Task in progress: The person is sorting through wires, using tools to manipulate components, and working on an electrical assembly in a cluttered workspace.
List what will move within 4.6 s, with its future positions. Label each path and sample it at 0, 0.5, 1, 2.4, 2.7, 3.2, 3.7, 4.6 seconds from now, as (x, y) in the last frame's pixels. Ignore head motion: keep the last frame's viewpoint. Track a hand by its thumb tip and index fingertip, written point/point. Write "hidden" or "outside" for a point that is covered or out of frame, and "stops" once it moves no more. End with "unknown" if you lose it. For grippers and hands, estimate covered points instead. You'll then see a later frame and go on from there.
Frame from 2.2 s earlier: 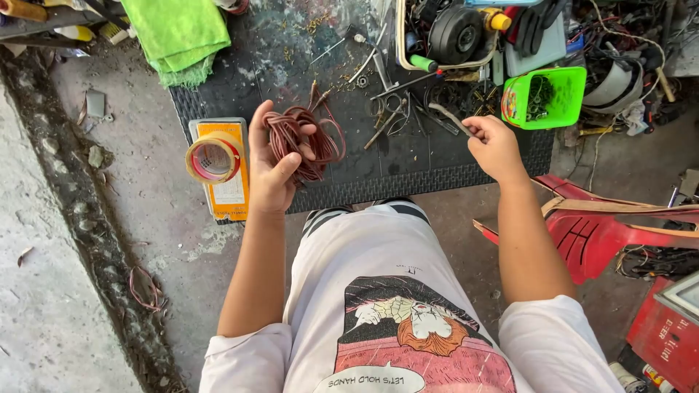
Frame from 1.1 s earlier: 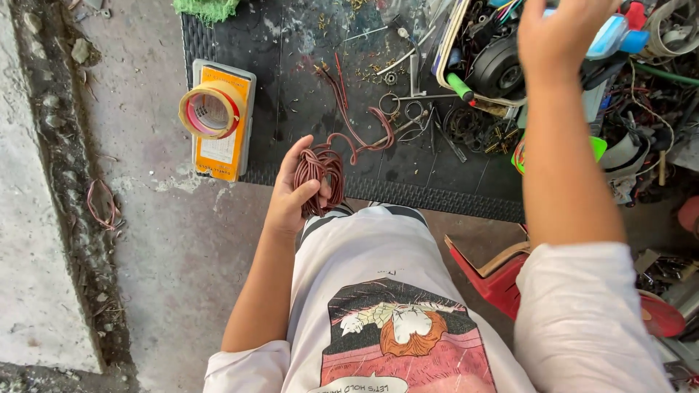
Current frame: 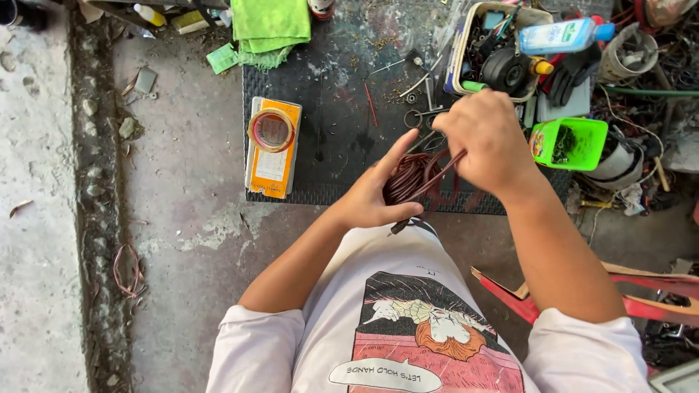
coiled reddish-brown cable: (413, 180) (386, 190) (326, 94) (391, 160) (390, 180) (394, 187) (399, 204) (484, 237)
left hand: (424, 213)/(413, 125) (368, 205)/(382, 127) (355, 116)/(314, 65) (405, 176)/(410, 130) (397, 210)/(408, 146) (399, 201)/(407, 143) (434, 220)/(417, 158) (527, 251)/(522, 211)
right hand: (440, 134)/(429, 131) (450, 168)/(446, 157) (393, 201)/(397, 200) (388, 197)/(388, 188) (398, 192)/(393, 183) (409, 176)/(417, 144) (420, 152)/(400, 154) (522, 181)/(493, 202)

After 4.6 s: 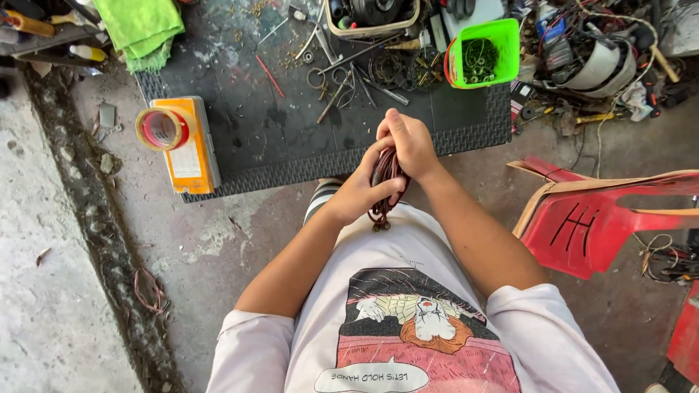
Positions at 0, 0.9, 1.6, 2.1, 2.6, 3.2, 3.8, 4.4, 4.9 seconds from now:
coiled reddish-brown cable: (386, 180) (284, 140) (247, 119) (243, 147) (234, 137) (238, 146) stops
rusty metal file: (333, 99) (333, 99) (333, 99) (333, 99) (333, 99) (366, 86) (408, 69) (384, 82) (373, 97)
small gray wire bundle: (345, 94) (345, 94) (345, 94) (345, 94) (345, 94) (352, 76) (378, 87) (363, 112) (355, 123)
left hand: (401, 182)/(397, 141) (288, 151)/(265, 106) (252, 119)/(261, 117) (252, 154)/(255, 134) (241, 141)/(237, 127) (316, 93)/(325, 68) (326, 102)/(325, 90) (357, 87)/(365, 92) (350, 100)/(357, 104)
right hand: (392, 109)/(378, 140) (314, 139)/(322, 94) (262, 149)/(271, 157) (255, 156)/(259, 155) (319, 110)/(314, 103) (348, 98)/(347, 96) (414, 62)/(418, 58) (403, 46)/(399, 54) (378, 67)/(390, 88)

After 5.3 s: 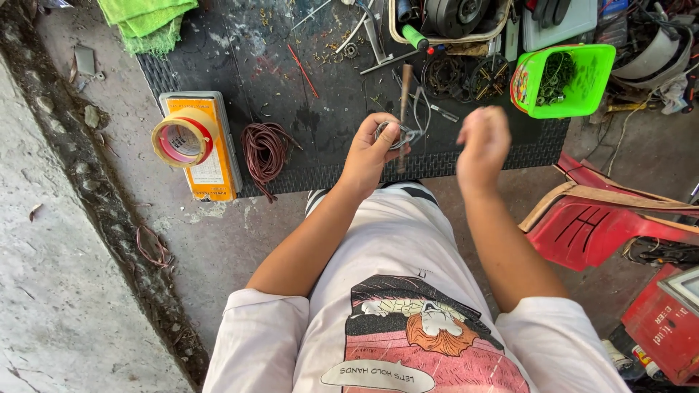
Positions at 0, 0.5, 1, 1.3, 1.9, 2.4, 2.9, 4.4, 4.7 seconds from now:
rusty metal file: (404, 115) (385, 129) (395, 131) (404, 86) (390, 68) (400, 62) outside hidden hidden
small gray wire bundle: (398, 131) (370, 108) (378, 104) (414, 121) (407, 110) (413, 98) (512, 1) hidden hidden
left hand: (393, 123)/(399, 124) (364, 101)/(365, 102) (370, 99)/(372, 99) (406, 114)/(403, 107) (395, 102)/(400, 90) (398, 89)/(404, 81) (394, 51)/(394, 27) outside outside
right hand: (476, 112)/(464, 133) (404, 154)/(395, 175) (410, 158)/(407, 173) (416, 137)/(423, 147) (405, 128)/(424, 99) (409, 107)/(409, 117) outside outside unknown

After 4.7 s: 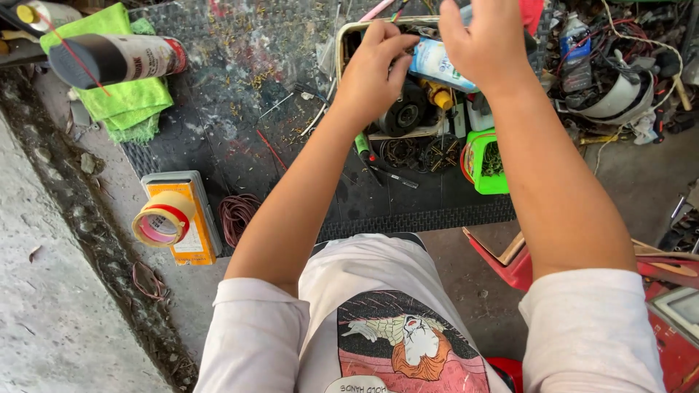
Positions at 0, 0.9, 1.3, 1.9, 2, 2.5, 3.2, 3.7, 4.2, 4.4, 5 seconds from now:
black and red work gloves: (531, 20) (517, 39) (503, 29) (449, 217) (395, 233) (279, 221) (292, 229) stops
slim craft knife: (399, 179) (399, 179) (399, 179) (399, 179) (399, 179) (399, 179) (398, 199) (329, 186) (273, 184) (273, 182) (305, 133)
black tweezers: (374, 174) (374, 174) (374, 174) (374, 174) (374, 174) (374, 174) (366, 179) (320, 181) (264, 185) (264, 182) (301, 135)
long flat metal strip: (345, 145) (345, 145) (345, 145) (345, 145) (345, 145) (345, 145) (345, 145) (345, 145) (345, 145) (341, 165) (338, 186)
left hand: (410, 56)/(415, 36) (405, 30)/(410, 22) (372, 108)/(372, 83) (386, 253)/(381, 213) (378, 253)/(375, 216) (288, 233)/(260, 211) (353, 183)/(358, 178) (324, 191)/(329, 187) (284, 196)/(284, 194) (288, 189)/(286, 190) (303, 141)/(299, 130)

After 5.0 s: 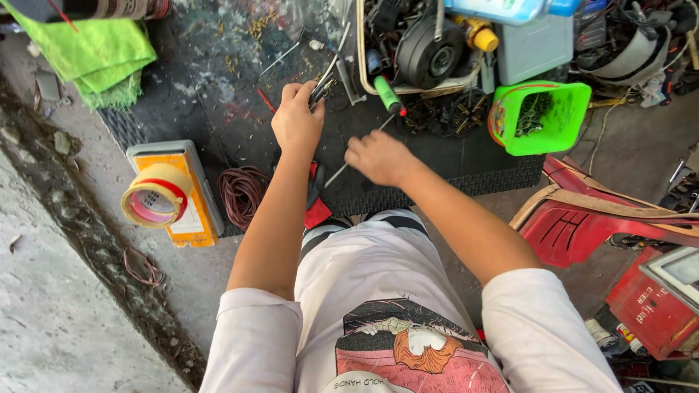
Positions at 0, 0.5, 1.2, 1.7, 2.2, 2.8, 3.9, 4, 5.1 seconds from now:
slim craft knife: (320, 92) (326, 80) (301, 94) (269, 112) (303, 116) (330, 109) (365, 4) outside hidden
black tweezers: (317, 93) (323, 81) (302, 93) (266, 112) (299, 118) (324, 112) (365, 2) outside hidden
long flat metal strip: (358, 152) outside outside outside stops
curved white strip: (337, 55) (343, 43) (332, 73) (330, 75) (430, 59) hidden hidden hidden hidden
small round metal bearing: hidden hidden (320, 103) (311, 115) (344, 124) (376, 110) hidden hidden hidden
left hand: (319, 100)/(314, 87) (323, 95)/(318, 84) (319, 103)/(319, 103) (310, 113)/(310, 106) (343, 120)/(341, 106) (373, 112)/(367, 97) (354, 29)/(354, 11) (355, 13)/(355, 2) unknown
right hand: (354, 159)/(355, 156) (684, 39)/(664, 25) outside (521, 28)/(506, 28) (469, 34)/(459, 29) (442, 64)/(438, 52) (469, 55)/(457, 46) (464, 64)/(453, 54) (351, 113)/(363, 87)

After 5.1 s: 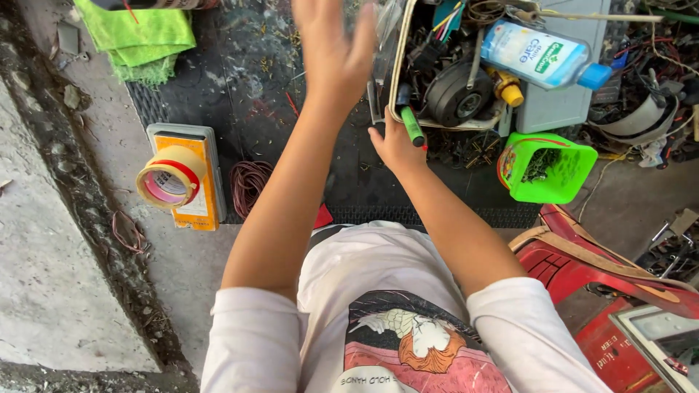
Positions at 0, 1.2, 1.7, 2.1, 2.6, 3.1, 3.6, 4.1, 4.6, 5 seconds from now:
small black cable loop: hidden (360, 120) (434, 167) (479, 33) hidden hidden hidden hidden hidden hidden
flat gray plastic case: (562, 68) (562, 68) (562, 68) (562, 68) (562, 68) (573, 68) (658, 80) (530, 253) (268, 230) (247, 229)
right hand: (372, 131)/(388, 109) (556, 182)/(544, 81) (448, 187)/(451, 172) (526, 170)/(523, 161) (600, 135)/(595, 130) (524, 95)/(620, 48) (607, 106)/outside (510, 299)/(575, 241) (278, 273)/(302, 209) (256, 265)/(278, 209)

